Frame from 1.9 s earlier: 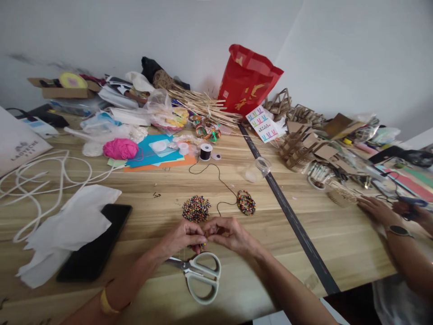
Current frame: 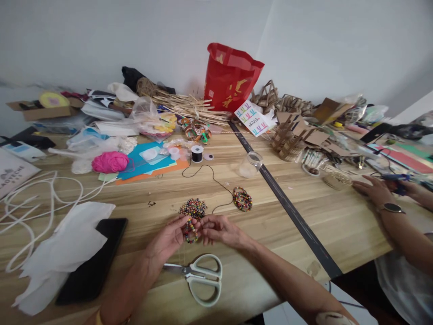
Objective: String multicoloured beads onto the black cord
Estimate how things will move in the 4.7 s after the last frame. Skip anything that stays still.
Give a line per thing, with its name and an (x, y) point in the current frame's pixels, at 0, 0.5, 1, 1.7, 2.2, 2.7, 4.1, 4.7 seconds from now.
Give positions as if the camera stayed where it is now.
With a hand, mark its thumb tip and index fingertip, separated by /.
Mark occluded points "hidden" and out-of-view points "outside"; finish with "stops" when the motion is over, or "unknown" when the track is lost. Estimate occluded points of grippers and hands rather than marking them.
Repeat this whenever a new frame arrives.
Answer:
black cord strung with multicoloured beads: (191, 232) (194, 231) (186, 245) (197, 235) stops
left hand: (193, 218)/(191, 219) (191, 218)/(190, 218) (200, 234)/(192, 238) (196, 238)/(197, 244) (196, 236)/(200, 241) (189, 229)/(197, 229) (187, 231)/(194, 234) (187, 233)/(193, 236)
right hand: (201, 233)/(198, 230) (198, 239)/(200, 235) (219, 218)/(226, 225) (202, 236)/(197, 237) (203, 234)/(198, 239) (208, 228)/(205, 234) stops

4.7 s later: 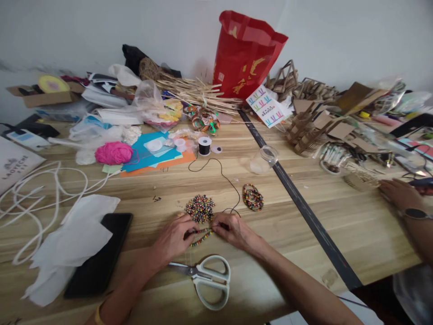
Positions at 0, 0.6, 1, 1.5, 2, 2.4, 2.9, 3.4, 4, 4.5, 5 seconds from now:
left hand: (193, 232)/(199, 235) (190, 233)/(194, 234) (189, 233)/(193, 235) (190, 235)/(192, 236) (188, 231)/(187, 236) (188, 231)/(187, 235) (186, 235)/(185, 241) (186, 235)/(185, 241) (186, 239)/(190, 246) (187, 242)/(192, 248) (188, 242)/(191, 248)

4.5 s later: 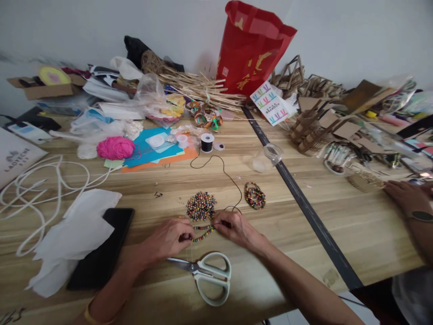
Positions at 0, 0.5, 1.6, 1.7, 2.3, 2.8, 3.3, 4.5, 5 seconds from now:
black cord strung with multicoloured beads: (202, 234) (202, 234) (206, 232) (206, 232) (207, 231) (208, 232) (207, 232) (220, 236) (205, 230)
left hand: (188, 238)/(193, 245) (189, 239)/(193, 244) (200, 238)/(200, 240) (201, 236)/(199, 241) (198, 236)/(199, 242) (197, 236)/(198, 242) (206, 231)/(212, 229) (200, 232)/(199, 234) (200, 228)/(201, 232)
right hand: (216, 225)/(215, 230) (217, 225)/(217, 231) (219, 225)/(218, 231) (219, 226)/(218, 232) (219, 225)/(217, 231) (218, 225)/(217, 231) (213, 230)/(210, 234) (229, 222)/(227, 216) (200, 234)/(204, 233)

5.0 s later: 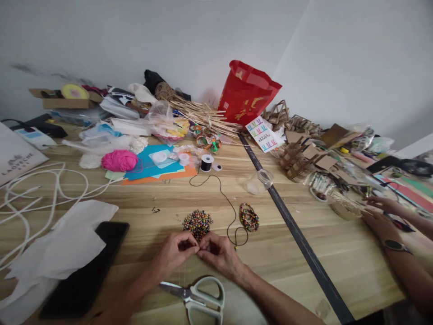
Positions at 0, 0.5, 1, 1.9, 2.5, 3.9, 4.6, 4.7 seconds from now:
black cord strung with multicoloured beads: (202, 250) (203, 248) (209, 245) (215, 253) (215, 253) (218, 255) (210, 243) (208, 243)
left hand: (197, 247)/(197, 252) (199, 246)/(197, 253) (187, 231)/(190, 235) (188, 236)/(191, 240) (191, 236)/(194, 240) (192, 234)/(195, 237) (197, 242)/(197, 238) (198, 243)/(197, 240)
right hand: (197, 253)/(200, 253) (200, 251)/(201, 256) (206, 241)/(207, 246) (210, 236)/(210, 240) (210, 234)/(211, 238) (212, 233)/(213, 237) (208, 240)/(209, 245) (207, 242)/(208, 246)

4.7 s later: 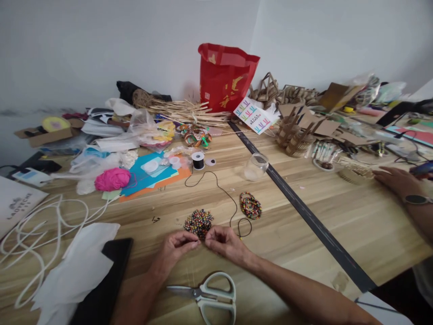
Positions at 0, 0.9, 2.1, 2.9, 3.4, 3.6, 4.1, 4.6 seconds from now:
left hand: (198, 245)/(198, 241) (200, 247)/(200, 245) (200, 248)/(200, 246) (202, 252)/(202, 248) (202, 249)/(199, 250) (201, 247)/(200, 249) (202, 248)/(200, 252) (199, 245)/(199, 248)

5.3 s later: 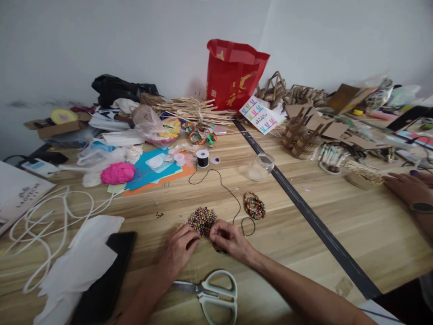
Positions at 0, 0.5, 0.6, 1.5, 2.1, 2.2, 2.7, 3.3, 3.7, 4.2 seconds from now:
black cord strung with multicoloured beads: (218, 249) (218, 250) (218, 250) (219, 251) (212, 246) (210, 246) stops
left hand: (197, 238)/(202, 241) (199, 237)/(202, 240) (199, 237)/(202, 239) (198, 237)/(201, 241) (200, 241)/(200, 239) (202, 243)/(201, 240) (204, 245)/(202, 242) (204, 244)/(204, 240) (205, 246)/(205, 242) (205, 247)/(205, 245)
right hand: (209, 236)/(213, 241) (210, 235)/(213, 238) (210, 235)/(213, 238) (210, 235)/(214, 238) (207, 241)/(211, 243) (207, 243)/(211, 245) stops

